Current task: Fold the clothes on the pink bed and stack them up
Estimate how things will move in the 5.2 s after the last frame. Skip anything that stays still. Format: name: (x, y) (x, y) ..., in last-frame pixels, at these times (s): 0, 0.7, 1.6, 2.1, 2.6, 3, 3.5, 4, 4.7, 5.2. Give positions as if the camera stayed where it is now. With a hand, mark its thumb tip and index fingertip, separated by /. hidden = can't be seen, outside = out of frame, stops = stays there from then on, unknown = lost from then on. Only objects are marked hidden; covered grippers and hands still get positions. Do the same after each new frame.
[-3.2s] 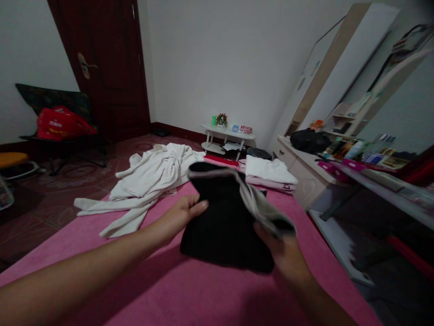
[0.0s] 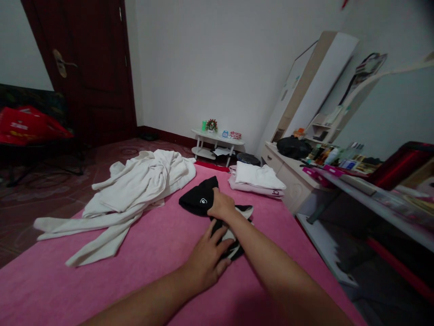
black top with pale trim: (214, 206) (258, 168) (257, 171) (261, 179) stops
white long-sleeved top with dark buttons: (129, 193) (129, 193) (129, 193) (129, 193) (129, 193) (129, 193) (132, 190) (162, 205) (177, 231) (201, 229)
left hand: (228, 263)/(236, 241) (229, 259)/(239, 241) (231, 257)/(239, 247) (229, 254)/(237, 252) (228, 257)/(236, 255) (219, 244)/(224, 237) (161, 189)/(149, 180) (227, 232)/(223, 227) (236, 276)/(237, 272) (184, 223)/(181, 207)
right hand: (212, 213)/(214, 192) (267, 177)/(257, 161) (250, 186)/(253, 173) (254, 210)/(260, 205) (253, 222)/(259, 214) (256, 224)/(257, 217) (256, 223)/(255, 217) (259, 220)/(257, 219) (234, 229)/(235, 231) (261, 217)/(262, 211)

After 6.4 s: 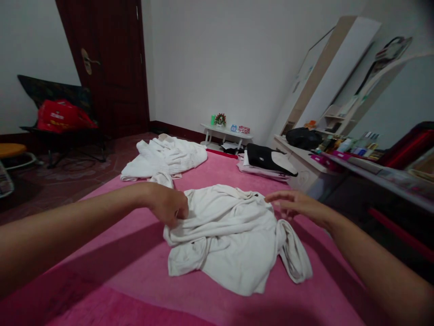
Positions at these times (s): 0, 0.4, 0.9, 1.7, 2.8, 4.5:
white long-sleeved top with dark buttons: (229, 231) (229, 231) (226, 198) (224, 201) (218, 201) (217, 233)
left hand: (176, 220)/(181, 225) (197, 204)/(203, 185) (193, 147)/(198, 141) (172, 221)/(189, 221) (172, 221)/(178, 221) (220, 194)/(225, 185)
right hand: (275, 207)/(267, 203) (261, 213)/(266, 211) (271, 167)/(274, 162) (288, 181)/(284, 183) (238, 232)/(238, 225) (226, 208)/(217, 188)

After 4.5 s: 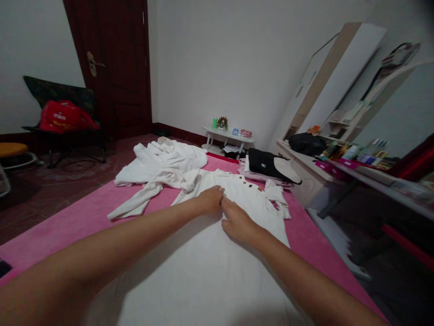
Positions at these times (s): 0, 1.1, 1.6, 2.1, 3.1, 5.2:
white long-sleeved top with dark buttons: (214, 249) (221, 218) (222, 226) (218, 242) (206, 254) (224, 243)
left hand: (219, 203)/(225, 193) (218, 192)/(215, 182) unknown
right hand: (224, 219)/(215, 197) (221, 170)/(222, 170) (215, 172)/(216, 167) (215, 188)/(216, 182) (213, 201)/(212, 194) (241, 173)/(244, 176)

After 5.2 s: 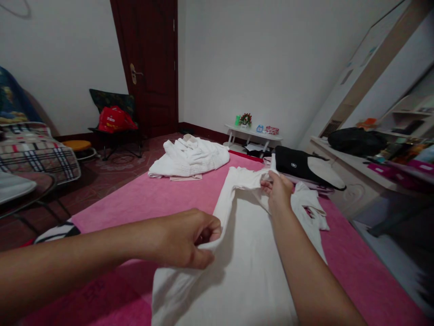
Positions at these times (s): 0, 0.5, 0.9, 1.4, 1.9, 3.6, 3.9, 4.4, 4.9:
white long-sleeved top with dark buttons: (248, 244) (261, 239) (255, 237) (252, 229) (250, 232) (262, 246) (260, 246) (261, 244) (260, 242)
left hand: (208, 261)/(209, 250) (254, 315)/(255, 312) (249, 206)/(244, 191) (248, 204)/(244, 190) (247, 204)/(241, 189) (247, 206)/(248, 196) (247, 206)/(248, 196) (247, 206)/(248, 196) (249, 197)/(254, 192)
right hand: (268, 172)/(271, 175) (288, 191)/(294, 180) (252, 181)/(251, 176) (236, 169)/(240, 170) (235, 170)/(235, 169) unknown

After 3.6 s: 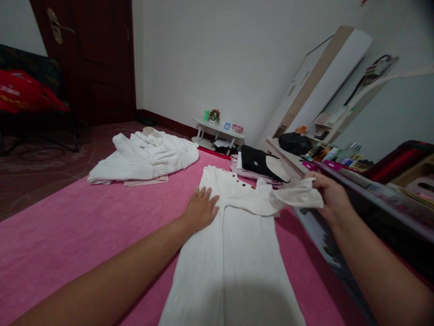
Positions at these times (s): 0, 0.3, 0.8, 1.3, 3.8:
white long-sleeved top with dark buttons: (232, 244) (231, 247) (230, 242) (230, 242) (228, 226)
left hand: (218, 207)/(219, 196) (217, 207)/(218, 196) (217, 207)/(219, 197) (220, 198)/(223, 191) (221, 199)/(228, 201)

